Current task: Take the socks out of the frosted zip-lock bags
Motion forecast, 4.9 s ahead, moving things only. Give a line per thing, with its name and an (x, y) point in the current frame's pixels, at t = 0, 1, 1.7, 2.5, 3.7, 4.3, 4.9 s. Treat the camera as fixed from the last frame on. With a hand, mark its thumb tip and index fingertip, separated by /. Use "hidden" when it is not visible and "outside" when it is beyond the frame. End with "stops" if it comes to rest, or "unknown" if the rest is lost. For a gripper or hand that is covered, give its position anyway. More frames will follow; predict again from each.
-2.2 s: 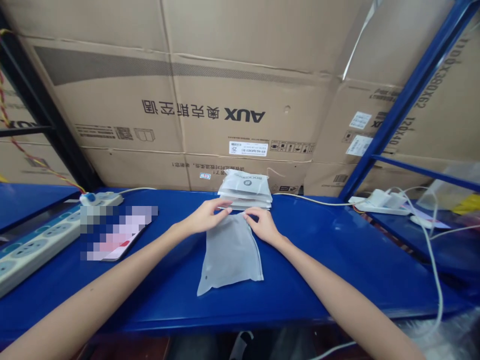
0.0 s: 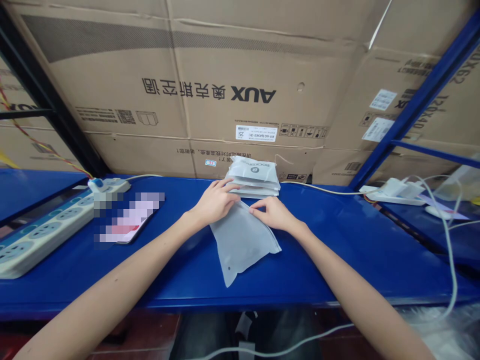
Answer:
frosted zip-lock bag with white label: (243, 240) (225, 223) (229, 225) (242, 224) (245, 201) (246, 220) (245, 191)
left hand: (233, 200)/(239, 203) (218, 202)/(222, 199) (216, 201)/(219, 205) (236, 244)/(237, 208) (211, 186)/(215, 186) (224, 217)/(223, 199) (226, 211)/(232, 183)
right hand: (251, 211)/(246, 215) (256, 210)/(248, 212) (260, 208)/(256, 210) (242, 231)/(240, 212) (277, 187)/(270, 186) (267, 211)/(267, 205) (264, 203)/(262, 180)

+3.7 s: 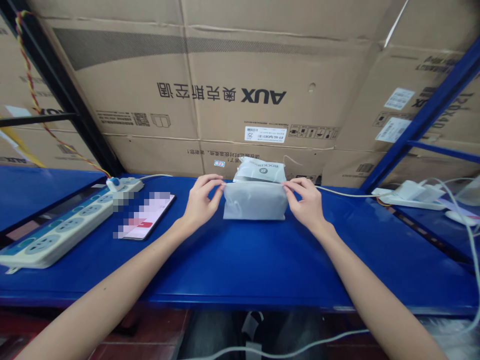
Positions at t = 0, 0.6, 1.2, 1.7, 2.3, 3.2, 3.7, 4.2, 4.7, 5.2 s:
frosted zip-lock bag with white label: (254, 201) (254, 220) (253, 191) (267, 156) (261, 168) stops
left hand: (222, 186)/(225, 186) (233, 217)/(231, 198) (235, 210)/(242, 183) (255, 169)/(252, 150) (258, 169)/(254, 166) (234, 199)/(236, 178) (231, 207)/(231, 196) (230, 209)/(228, 200) (233, 215)/(229, 201) (235, 214)/(229, 199)
right hand: (287, 187)/(279, 187) (276, 212)/(275, 206) (273, 203)/(271, 181) (282, 162)/(285, 138) (268, 172)/(268, 165) (278, 196)/(282, 177) (282, 195)/(284, 178) (276, 210)/(286, 199) (275, 212)/(285, 200) (274, 215)/(285, 200)

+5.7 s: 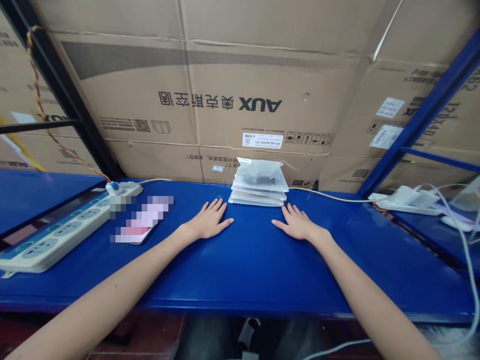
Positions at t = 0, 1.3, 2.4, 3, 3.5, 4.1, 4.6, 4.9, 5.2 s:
frosted zip-lock bag with white label: (260, 174) (260, 174) (260, 174) (260, 174) (260, 174) (259, 178) (257, 183) (247, 189) (248, 199)
right hand: (272, 220)/(282, 205) (271, 219)/(282, 205) (276, 217)/(285, 205) (274, 209)/(282, 189) (278, 207)/(285, 184) (287, 197)/(283, 194) (281, 201)/(277, 201) (278, 202)/(276, 201) (273, 207)/(271, 207)

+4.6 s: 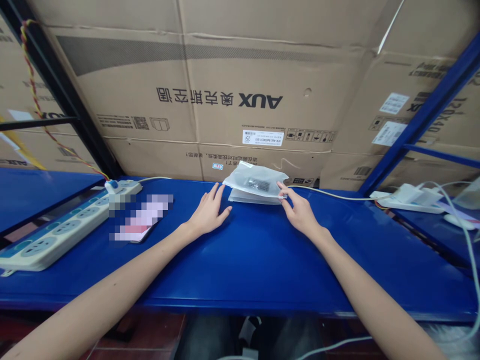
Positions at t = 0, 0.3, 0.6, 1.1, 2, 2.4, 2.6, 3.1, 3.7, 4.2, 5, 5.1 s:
frosted zip-lock bag with white label: (257, 181) (247, 187) (248, 198) (248, 228) (245, 230) (243, 238) (237, 244) (229, 250) (230, 258) (230, 260) (230, 245) (230, 242)
left hand: (230, 207)/(225, 185) (224, 193)/(213, 168) (222, 197)/(228, 195) (250, 258)/(261, 250) (254, 242)/(256, 218) (260, 253)/(258, 226) (251, 228)/(254, 216) (241, 214)/(245, 219) (243, 217)/(246, 220) (240, 216)/(241, 223) (231, 202)/(233, 207) (229, 199)/(231, 205)
right hand: (281, 199)/(277, 200) (278, 200)/(276, 200) (274, 205)/(271, 205) (273, 214)/(265, 213) (269, 210)/(264, 204) (262, 209)/(261, 206) (260, 209)/(259, 206) (253, 214)/(251, 209) (252, 216)/(251, 212) (251, 217)/(248, 219) (249, 224)/(246, 228) (249, 225)/(246, 230)

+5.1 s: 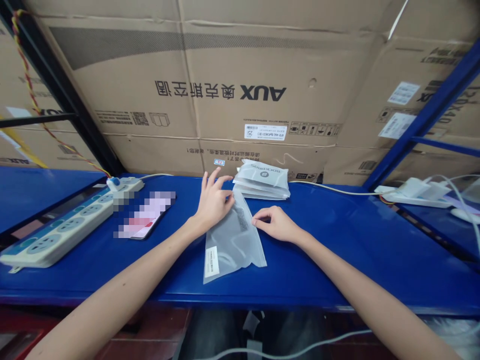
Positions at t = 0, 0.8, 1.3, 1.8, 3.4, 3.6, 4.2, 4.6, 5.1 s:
frosted zip-lock bag with white label: (233, 238) (223, 225) (224, 232) (224, 227) (236, 239) (243, 237) (241, 237) (242, 238) (245, 235)
left hand: (231, 195)/(233, 201) (219, 194)/(217, 190) (235, 215)/(232, 197) (238, 211)/(233, 185) (239, 203)/(243, 202) (241, 206)/(242, 202) (240, 207)/(244, 203) (230, 204)/(235, 209) (229, 205)/(232, 209)
right hand: (252, 221)/(249, 226) (254, 231)/(251, 238) (254, 226)/(245, 221) (251, 231)/(239, 221) (244, 227)/(225, 225) (252, 227)/(232, 221) unknown

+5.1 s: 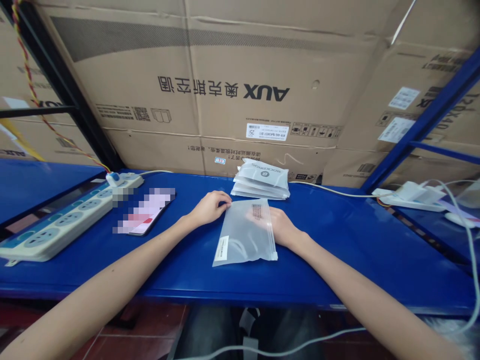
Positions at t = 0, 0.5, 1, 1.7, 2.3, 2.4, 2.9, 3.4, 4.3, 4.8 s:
frosted zip-lock bag with white label: (245, 233) (220, 208) (219, 212) (207, 203) (207, 192) (210, 193) (209, 187) (206, 184) stops
dark folded socks: hidden (267, 207) (275, 210) (306, 213) (306, 212) (307, 212) (321, 201) (315, 195) stops
left hand: (230, 203)/(232, 208) (202, 187)/(207, 189) (229, 201)/(221, 191) (218, 201)/(216, 191) (205, 199)/(216, 200) (204, 195)/(215, 196) (209, 199)/(213, 194) (223, 201)/(221, 190) stops
right hand: (254, 221)/(243, 220) (284, 210)/(277, 207) (255, 226)/(249, 206) (284, 209)/(284, 201) (277, 212)/(284, 202) (279, 211)/(285, 202) (304, 204)/(299, 195) (292, 201)/(297, 190) (271, 205)/(268, 187) (271, 201)/(269, 183)

